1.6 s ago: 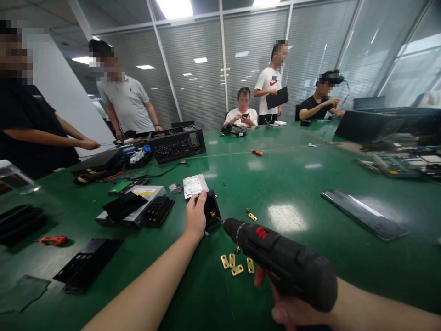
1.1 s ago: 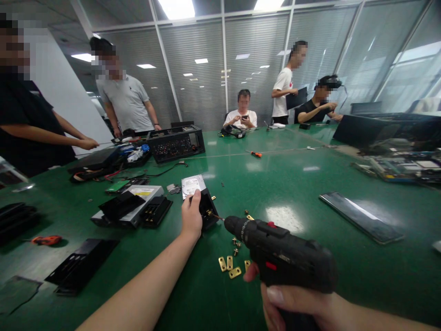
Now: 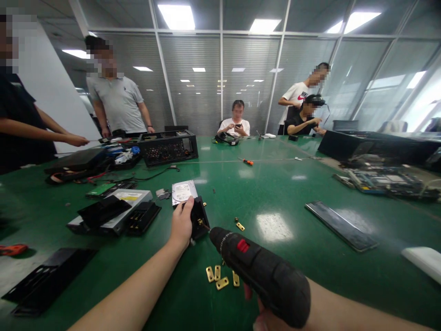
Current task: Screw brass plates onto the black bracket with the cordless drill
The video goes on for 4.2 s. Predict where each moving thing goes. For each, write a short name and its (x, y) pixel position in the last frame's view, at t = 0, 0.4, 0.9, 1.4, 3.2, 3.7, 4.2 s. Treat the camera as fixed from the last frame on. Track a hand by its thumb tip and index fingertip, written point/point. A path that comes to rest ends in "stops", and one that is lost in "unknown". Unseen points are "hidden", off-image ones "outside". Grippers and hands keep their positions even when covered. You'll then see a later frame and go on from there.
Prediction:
black cordless drill: (264, 273) (267, 273) (267, 273) (270, 269) hidden (275, 282) (277, 281)
right hand: outside/(229, 304) outside/(232, 301) outside/(264, 312) (252, 316)/(240, 284) unknown

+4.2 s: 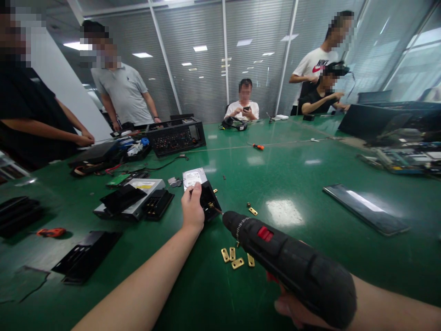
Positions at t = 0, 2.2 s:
left hand: (197, 182)/(202, 190) (206, 181)/(206, 190)
right hand: (269, 313)/(275, 312) (270, 306)/(266, 272)

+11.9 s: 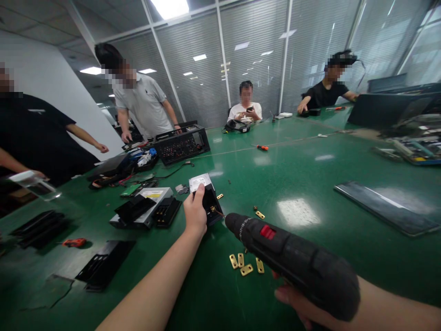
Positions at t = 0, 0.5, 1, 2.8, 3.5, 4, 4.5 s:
black cordless drill: hidden hidden (299, 260) (294, 255) (290, 255) stops

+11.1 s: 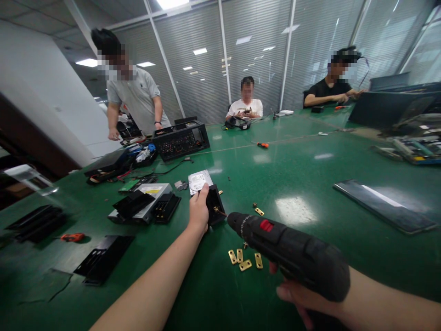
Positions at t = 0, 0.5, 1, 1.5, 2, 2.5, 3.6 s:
black cordless drill: (292, 252) (293, 254) (291, 252) (288, 250) (291, 250) (291, 250) (294, 240)
right hand: (268, 299)/(268, 274) (283, 291)/(264, 263) unknown

